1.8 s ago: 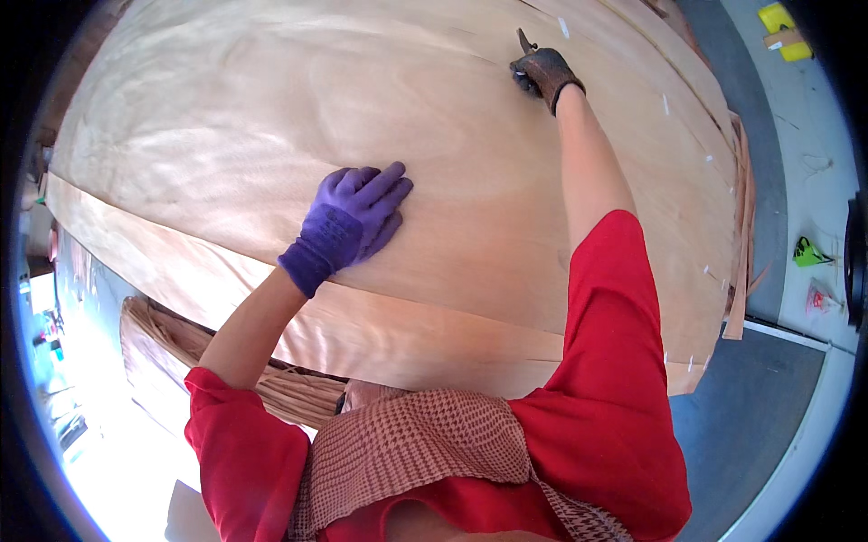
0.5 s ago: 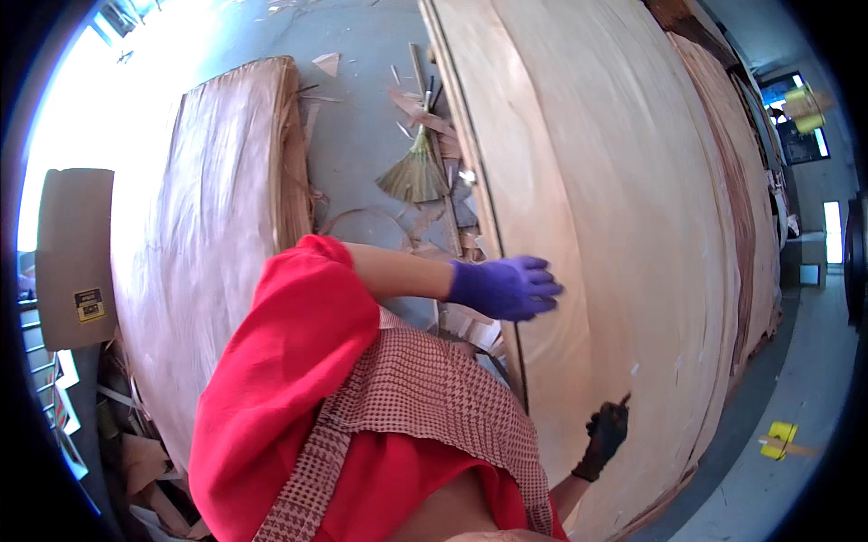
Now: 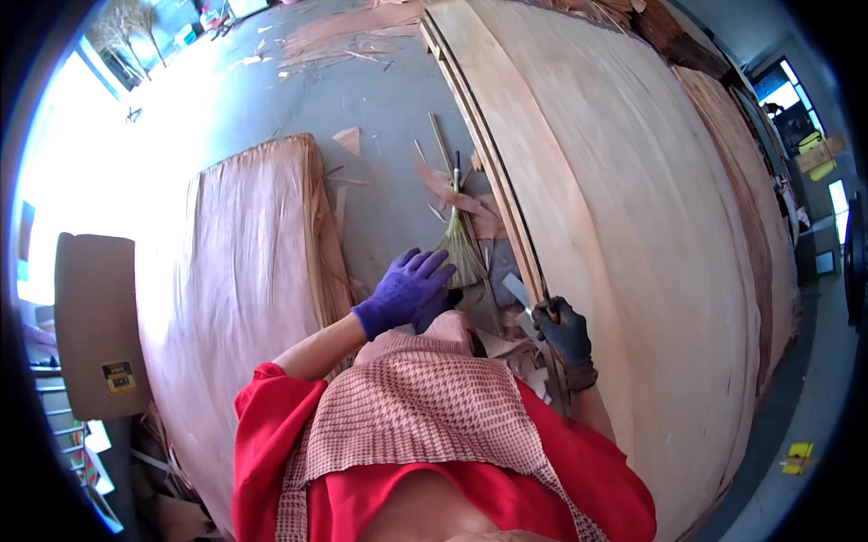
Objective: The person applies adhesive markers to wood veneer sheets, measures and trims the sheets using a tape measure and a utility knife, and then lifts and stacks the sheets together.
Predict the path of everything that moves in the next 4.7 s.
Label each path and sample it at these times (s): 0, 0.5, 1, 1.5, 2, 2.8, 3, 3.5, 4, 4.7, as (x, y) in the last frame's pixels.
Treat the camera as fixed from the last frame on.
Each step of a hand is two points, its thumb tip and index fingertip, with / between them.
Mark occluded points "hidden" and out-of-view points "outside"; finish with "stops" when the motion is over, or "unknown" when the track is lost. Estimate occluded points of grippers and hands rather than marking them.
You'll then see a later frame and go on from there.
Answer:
wooden-handled utility knife: (548, 306) (488, 128) (501, 76) (516, 84) (503, 79) (517, 29) (529, 50) (512, 16) (513, 19) (513, 1)
white perforated tape strip: hidden hidden hidden hidden hidden (531, 30) (536, 53) (526, 25) (527, 13) (518, 0)
left hand: (442, 289)/(453, 267) (410, 111)/(414, 94) (442, 44)/(450, 37) (401, 11)/(409, 11) (414, 4)/(418, 7) outside outside (538, 18)/(541, 25) (527, 5)/(519, 7) (530, 3)/(529, 9)
right hand: (538, 311)/(542, 307) (479, 133)/(485, 131) (491, 76)/(493, 80) (502, 83)/(510, 91) (498, 77)/(502, 83) (507, 24)/(513, 32) (520, 47)/(529, 49) (507, 12)/(517, 16) (523, 21)/(523, 30) outside/(517, 1)

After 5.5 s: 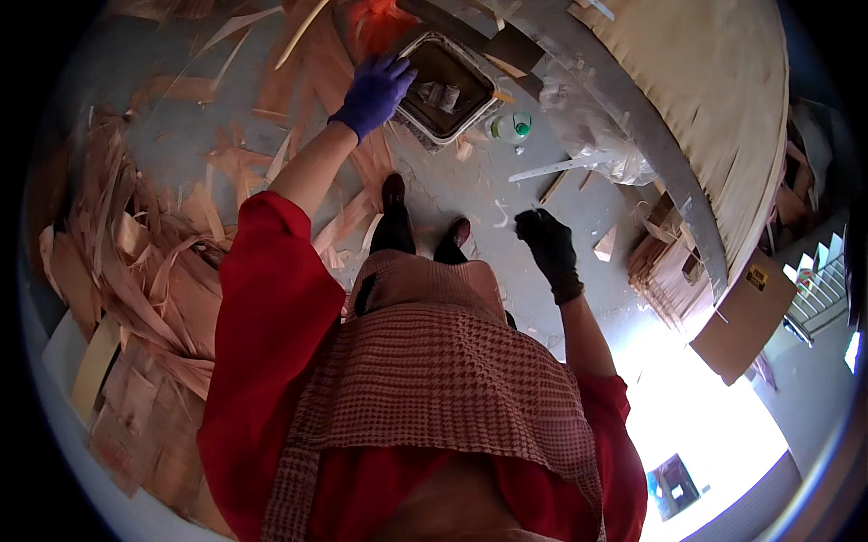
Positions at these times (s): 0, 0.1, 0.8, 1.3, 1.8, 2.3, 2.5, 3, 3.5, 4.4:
wooden-handled utility knife: (540, 215) (507, 195) (489, 91) (594, 206) (653, 409) (706, 372) (724, 362) (749, 324) (769, 277) hidden
white perforated tape strip: (503, 217) (478, 207) (463, 108) (519, 157) (590, 295) (677, 320) (697, 308) (745, 276) (749, 244) (799, 117)
left hand: (405, 89)/(415, 71) (403, 89)/(412, 75) (418, 112)/(435, 101) (426, 102)/(426, 98) (439, 126)/(452, 117) (699, 351)/(706, 349) (716, 338)/(717, 335) (774, 314)/(772, 307) (795, 258)/(789, 247) (732, 286)/(719, 272)
right hand: (521, 226)/(520, 221) (488, 212)/(487, 209) (465, 95)/(477, 100) (596, 216)/(592, 202) (649, 404)/(652, 397) (705, 368)/(712, 365) (724, 358)/(731, 352) (754, 320)/(752, 306) (767, 277)/(764, 273) unknown

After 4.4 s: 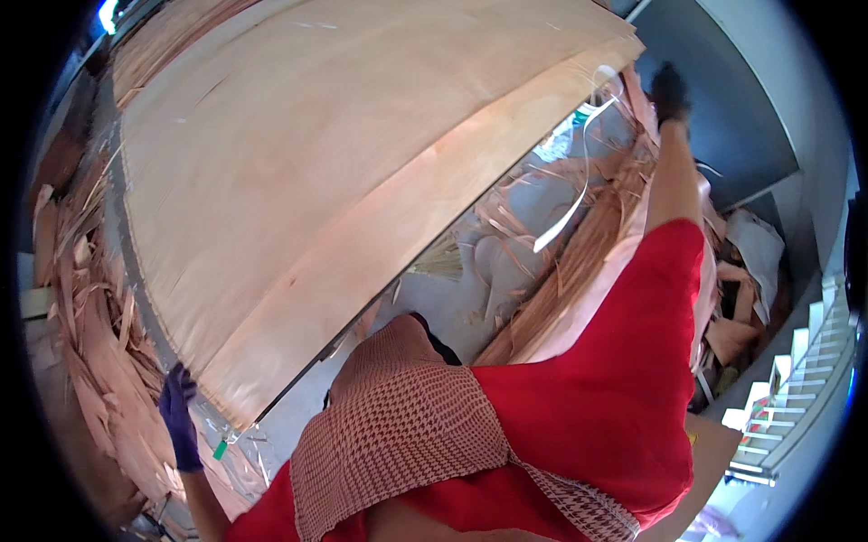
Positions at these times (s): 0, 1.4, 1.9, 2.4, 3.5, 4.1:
wooden-handled utility knife: (666, 73) (572, 90) (596, 81) (598, 64) outside (377, 176)
white perforated tape strip: (586, 169) (544, 98) (550, 99) (558, 84) (543, 38) (543, 38)
left hand: (173, 377)/(181, 366) (338, 284)/(325, 265) (359, 247)/(348, 229) (358, 249)/(345, 230) (361, 264)/(347, 247) (291, 330)/(268, 321)
right hand: (617, 100)/(616, 98) (573, 96)/(573, 92) (592, 87)/(590, 81) (597, 69)/(596, 64) (566, 0)/outside (391, 185)/(372, 179)

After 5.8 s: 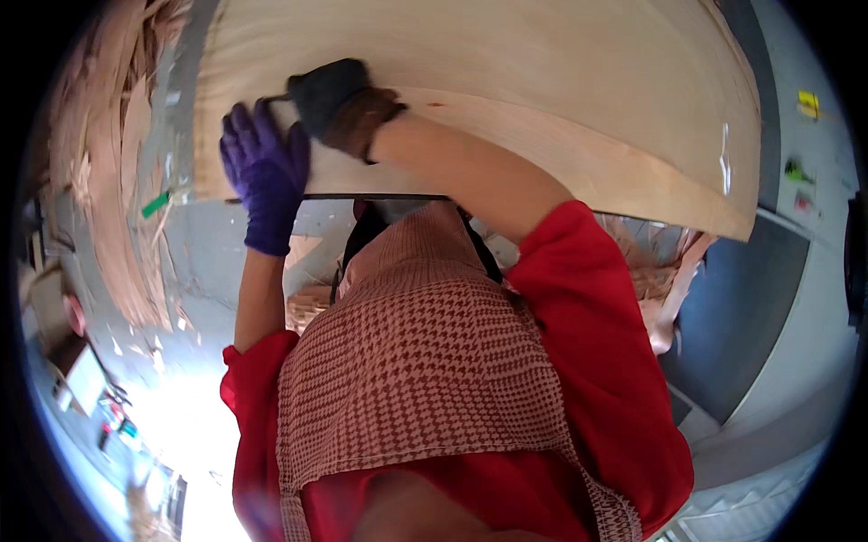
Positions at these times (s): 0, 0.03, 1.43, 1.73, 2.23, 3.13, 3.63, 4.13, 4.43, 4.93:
wooden-handled utility knife: (287, 98) (290, 96) (612, 148) (658, 167) (686, 183) (706, 202) (712, 201) (722, 209) (724, 210) (726, 216)
left hand: (289, 129)/(259, 99) (292, 128)/(259, 98) (559, 158)/(569, 126) (538, 152)/(548, 119) (635, 151)/(644, 135) (668, 201)/(676, 179) (702, 218)/(709, 205) (705, 214)/(711, 202) (718, 220)/(724, 211) (716, 219)/(723, 210)
right hand: (301, 109)/(306, 98) (300, 110)/(305, 97) (617, 152)/(614, 147) (661, 170)/(658, 163) (687, 183)/(686, 179) (708, 202)/(707, 200) (710, 208)/(711, 201) (723, 210)/(722, 206) (725, 212)/(724, 208) (726, 217)/(726, 215)

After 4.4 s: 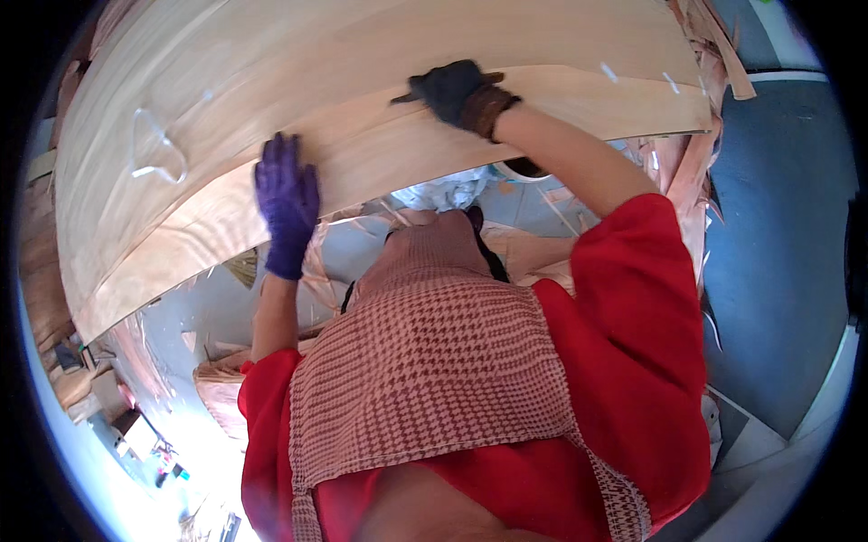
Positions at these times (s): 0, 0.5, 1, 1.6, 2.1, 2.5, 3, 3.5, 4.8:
wooden-handled utility knife: (422, 93) (471, 93) (588, 77) (623, 67) (658, 161) (621, 231) (587, 200) (558, 198) (180, 159)
long thin veneer offcut: hidden hidden (463, 88) (463, 88) (384, 108) (380, 100) (361, 95) (352, 97) (198, 361)
left hand: (310, 165)/(296, 135) (369, 145)/(354, 112) (369, 146)/(358, 113) (368, 142)/(358, 110) (365, 113)/(359, 100) (359, 94)/(347, 82) (372, 95)/(361, 87) (347, 102)/(341, 86) (181, 270)/(170, 256)
right hand: (425, 95)/(423, 89) (478, 95)/(476, 90) (592, 78)/(584, 70) (632, 72)/(621, 61) (652, 175)/(649, 158) (610, 239)/(616, 224) (575, 216)/(576, 198) (553, 213)/(553, 200) (181, 175)/(187, 155)

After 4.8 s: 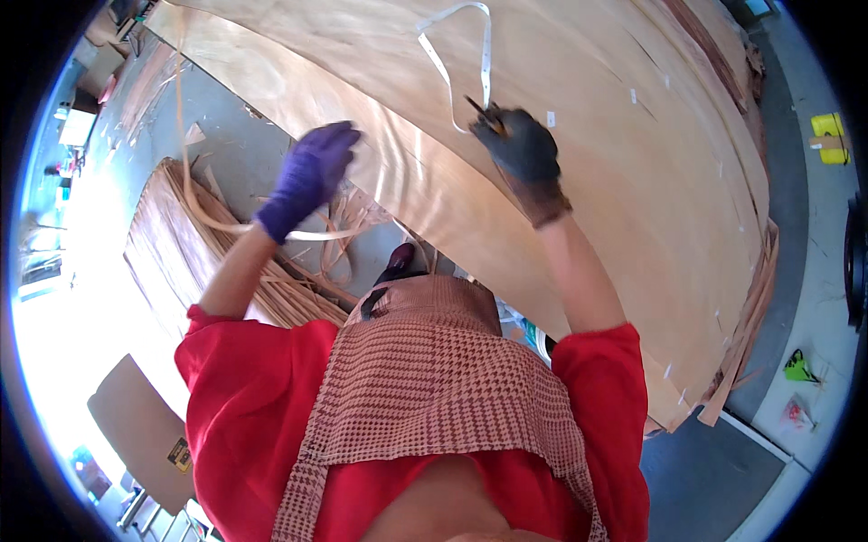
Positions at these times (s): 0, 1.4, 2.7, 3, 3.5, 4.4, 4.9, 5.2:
wooden-handled utility knife: (490, 119) (624, 438) (618, 431) (623, 431) (656, 394) (648, 409) (618, 357) (604, 335)
white perforated tape strip: (475, 41) (616, 433) (617, 436) (623, 423) (652, 388) (641, 404) (603, 352) (592, 330)
left hand: (347, 157)/(357, 134) (611, 397)/(600, 401) (632, 430)/(631, 428) (637, 397)/(643, 398) (635, 360)/(647, 360) (641, 368)/(650, 368) (568, 320)/(589, 316) (577, 306)/(599, 303)
right hand: (478, 132)/(493, 125) (610, 430)/(610, 429) (604, 431)/(605, 419) (615, 425)/(608, 418) (657, 388)/(652, 375) (637, 407)/(633, 410) (607, 348)/(602, 341) (601, 320)/(593, 318)

